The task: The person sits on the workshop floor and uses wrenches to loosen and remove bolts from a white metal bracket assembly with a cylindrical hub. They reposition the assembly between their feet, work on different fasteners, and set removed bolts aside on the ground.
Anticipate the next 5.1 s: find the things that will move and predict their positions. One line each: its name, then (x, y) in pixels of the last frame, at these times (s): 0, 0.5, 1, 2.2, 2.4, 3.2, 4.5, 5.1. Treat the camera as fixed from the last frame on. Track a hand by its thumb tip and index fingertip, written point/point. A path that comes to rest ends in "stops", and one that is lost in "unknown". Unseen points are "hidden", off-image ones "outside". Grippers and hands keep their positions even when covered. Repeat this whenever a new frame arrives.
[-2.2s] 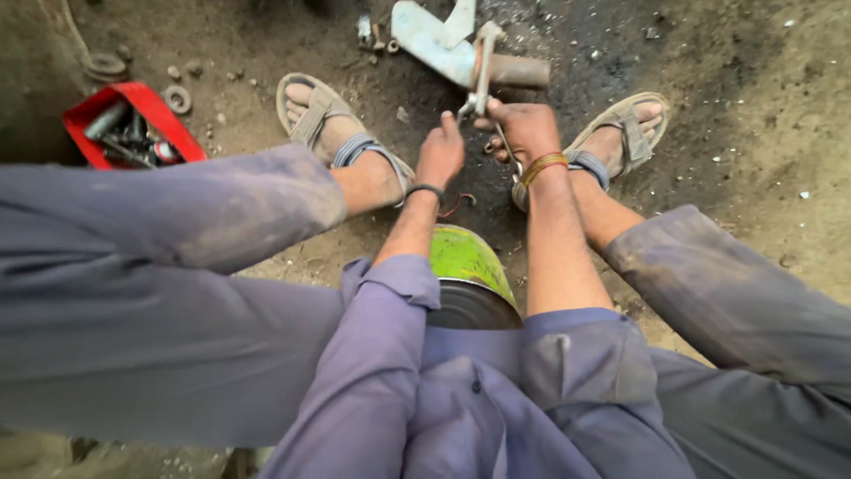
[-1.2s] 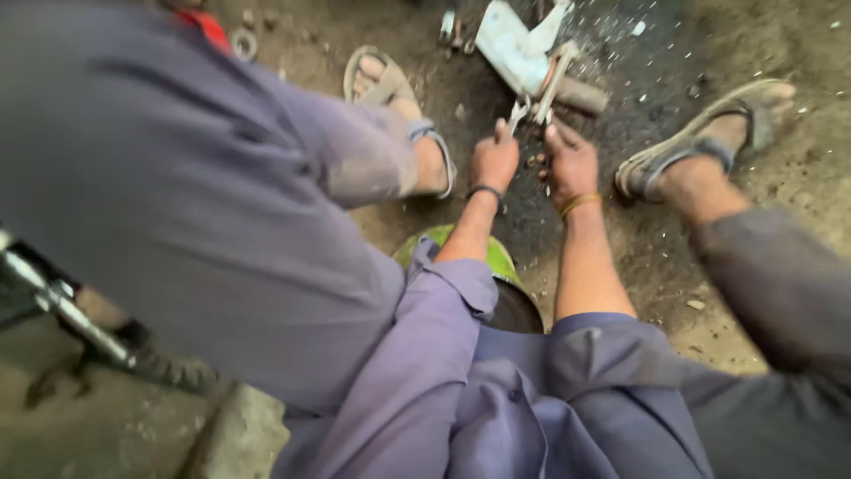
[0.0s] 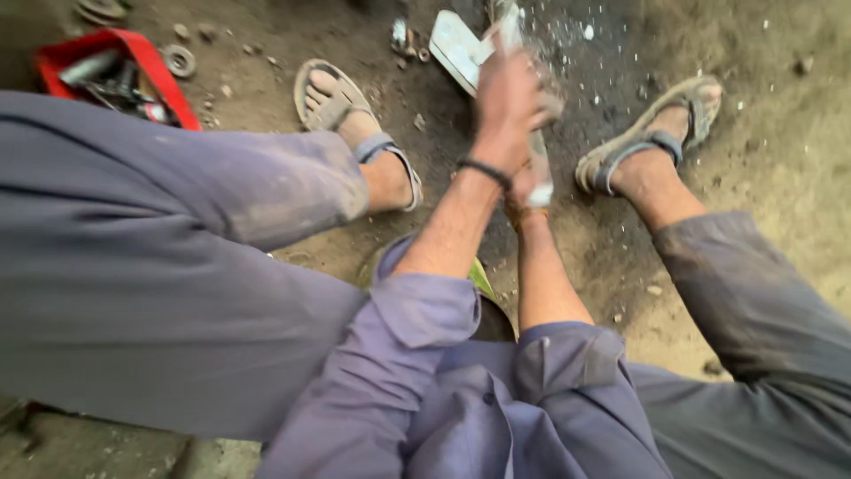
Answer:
silver ring wrench: (535, 149) (472, 135) (508, 166) (477, 189) (509, 155) (496, 166) (465, 165) (470, 189)
left hand: (499, 44)/(536, 65) (463, 124)/(468, 149) (495, 109)/(508, 123) (481, 124)/(493, 149) (494, 120)/(496, 119) (455, 115)/(486, 132) (455, 122)/(479, 150) (470, 118)/(481, 146)
right hand: (501, 132)/(501, 109) (515, 127)/(510, 134) (502, 136)/(502, 133) (506, 132)/(502, 132) (498, 144)/(497, 143) (496, 138)/(497, 119) (503, 131)/(499, 122) (504, 139)/(502, 133)

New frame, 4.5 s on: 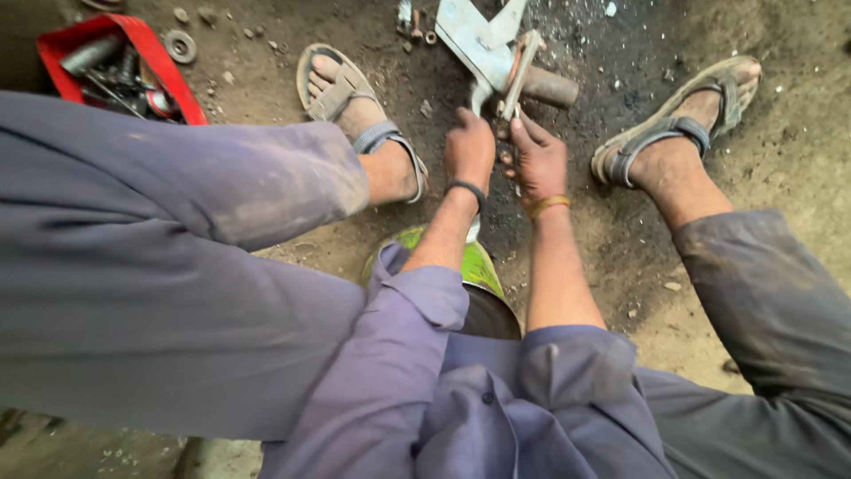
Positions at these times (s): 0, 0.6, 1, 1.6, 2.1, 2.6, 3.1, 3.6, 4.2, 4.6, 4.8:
silver ring wrench: (475, 153) (480, 179) (494, 148) (465, 147) (532, 163) (477, 127) (517, 145) (475, 125) (511, 151) (509, 156) (530, 159)
silver open-end wrench: (516, 149) (519, 144) (527, 142) (541, 138) (536, 143) (530, 148) (535, 144) (539, 140) hidden hidden hidden
left hand: (465, 108)/(490, 138) (482, 104)/(493, 133) (460, 86)/(504, 112) (467, 113)/(469, 142) (502, 89)/(522, 113) (474, 107)/(479, 145) (496, 97)/(508, 105) (469, 102)/(474, 134) (498, 108)/(506, 110) (496, 111)/(502, 111) (506, 111)/(505, 113)
right hand: (515, 118)/(512, 108) (517, 126)/(514, 120) (503, 126)/(508, 102) (523, 105)/(519, 114) (508, 122)/(516, 88) (522, 103)/(510, 118) (502, 123)/(504, 111) (522, 105)/(515, 112) (500, 130)/(507, 112) (505, 138)/(505, 123) (503, 137)/(507, 132)

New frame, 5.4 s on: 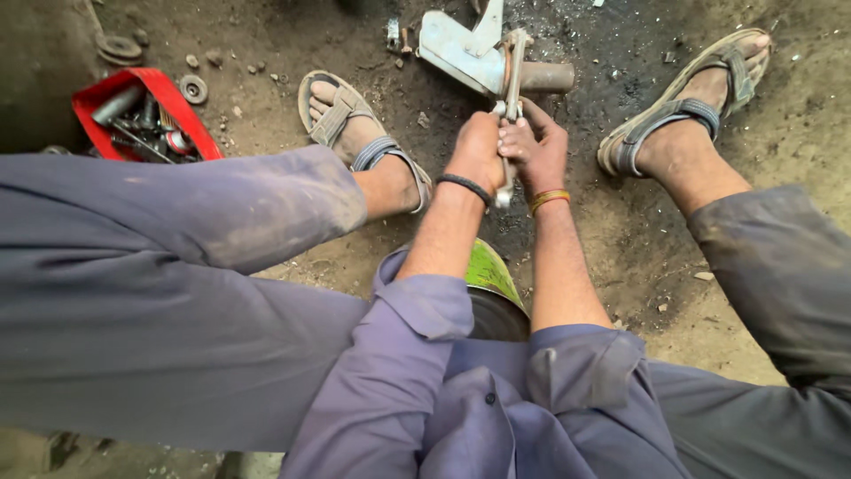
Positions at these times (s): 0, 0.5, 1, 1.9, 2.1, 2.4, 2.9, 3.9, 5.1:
silver ring wrench: (505, 160) (482, 166) (474, 134) (477, 137) (474, 152) (507, 162) (466, 163) (466, 154) (422, 108)
silver open-end wrench: hidden (514, 122) (525, 126) (532, 136) (533, 142) (517, 119) (524, 146) (536, 132) (550, 142)
short rusty bolt: hidden hidden hidden hidden hidden hidden (506, 106) (509, 110) (488, 153)
left hand: (510, 118)/(514, 121) (464, 111)/(481, 136) (470, 111)/(483, 149) (471, 118)/(485, 151) (471, 112)/(490, 148) (481, 101)/(496, 122) (467, 100)/(478, 128) (485, 106)/(484, 125) (429, 46)/(428, 72)
right hand: (512, 122)/(514, 96) (511, 122)/(509, 100) (516, 103)/(510, 112) (517, 107)/(509, 114) (518, 110)/(510, 114) (506, 133)/(509, 98) (519, 106)/(515, 105) (515, 105)/(513, 96) (571, 64)/(554, 83)

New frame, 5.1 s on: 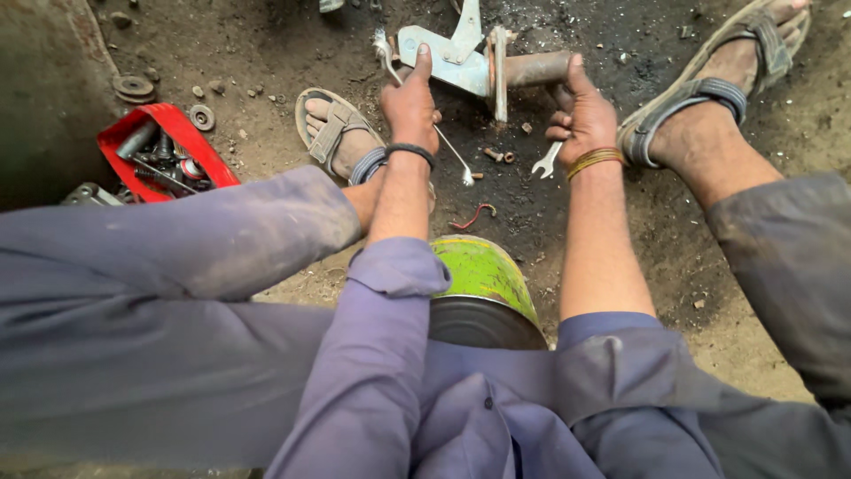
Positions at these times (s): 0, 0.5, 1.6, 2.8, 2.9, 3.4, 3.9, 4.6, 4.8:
white metal bracket assembly with cylindrical hub: (479, 67) (483, 47) (475, 24) stops
silver ring wrench: (423, 112) (420, 101) (464, 149) (475, 104) (476, 101) (477, 102) (487, 100) stops
silver open-end wrench: (558, 136) (580, 111) (529, 99) (521, 98) (520, 97) (522, 90) (518, 85) (516, 94) (522, 100)
left hand: (424, 48)/(426, 74) (427, 50)/(419, 65) (445, 99)/(476, 130) (457, 89)/(481, 126) (459, 92)/(482, 128) (461, 91)/(484, 127) (472, 85)/(493, 124) (471, 83)/(483, 114) (475, 93)/(488, 124)
right hand: (574, 51)/(560, 72) (580, 52)/(576, 63) (521, 101)/(513, 96) (513, 120)/(521, 92) (513, 118)/(520, 91) (516, 105)/(523, 76) (507, 92)/(516, 62) (505, 89)/(493, 121) (510, 93)/(503, 135)

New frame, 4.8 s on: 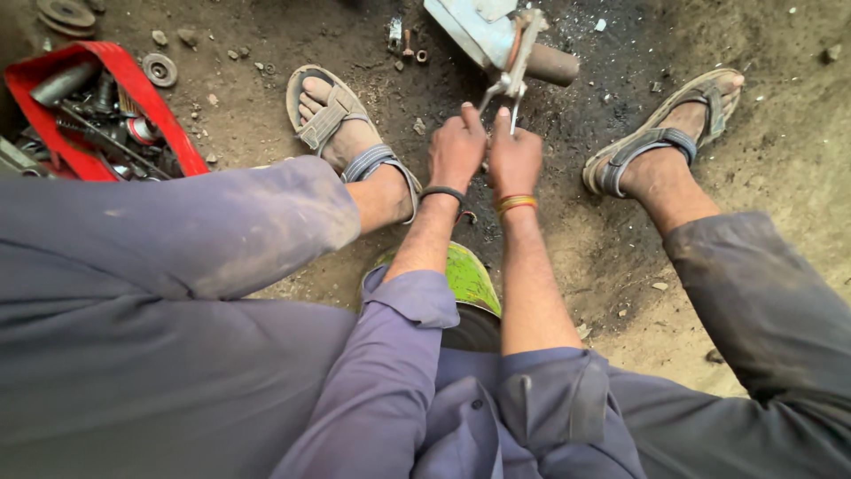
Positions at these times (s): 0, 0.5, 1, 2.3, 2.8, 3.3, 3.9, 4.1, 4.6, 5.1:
white metal bracket assembly with cylindrical hub: (500, 40) (514, 40) (489, 47) (493, 50) (493, 50) (485, 42) (478, 65) (485, 58) (498, 48) (500, 49)
silver ring wrench: (480, 106) (484, 135) (448, 126) (463, 138) (458, 136) (460, 127) (450, 145) (459, 144) (472, 148) (478, 143)
silver open-end wrench: (513, 117) (520, 129) (481, 125) (491, 131) (487, 133) (484, 123) (477, 138) (486, 139) (515, 121) (513, 136)
left hand: (469, 101)/(472, 132) (471, 146)/(466, 185) (424, 149)/(440, 174) (431, 155)/(442, 190) (425, 156)/(438, 199) (429, 157)/(435, 192) (437, 179)/(437, 201) (435, 174)/(442, 210) (456, 164)/(455, 199) (466, 161)/(462, 197)
right hand: (504, 108)/(490, 147) (503, 121)/(491, 149) (437, 131)/(459, 144) (432, 144)/(445, 159) (427, 143)/(441, 158) (439, 130)/(466, 151) (423, 147)/(446, 174) (437, 141)/(459, 168) (510, 135)/(513, 119) (492, 144)/(498, 164)

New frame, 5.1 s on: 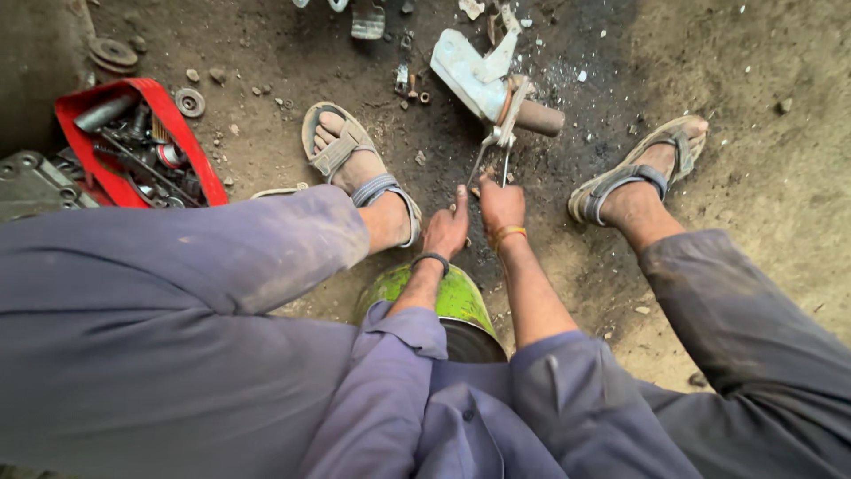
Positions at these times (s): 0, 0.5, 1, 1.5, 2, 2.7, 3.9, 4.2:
white metal bracket assembly with cylindrical hub: (495, 90) (503, 92) (490, 85) (505, 107) (559, 104) stops
silver ring wrench: (473, 173) (496, 171) (485, 166) (486, 190) (442, 146) (502, 33) (525, 128) (566, 124)
silver open-end wrench: (505, 168) (522, 159) (514, 158) (513, 187) (512, 157) (506, 144) (504, 157) (502, 154)
left hand: (462, 189)/(457, 222) (486, 191)/(480, 230) (461, 183)/(462, 215) (473, 206)/(463, 236) (443, 156)/(441, 194) (515, 111)/(503, 101) (526, 96)/(524, 86) (617, 80)/(607, 71)
right hand: (486, 174)/(492, 192) (523, 164)/(505, 199) (493, 164)/(481, 183) (504, 180)/(498, 209) (512, 162)/(503, 167) (478, 147)/(505, 152) (493, 148)/(505, 169) (490, 147)/(502, 166)

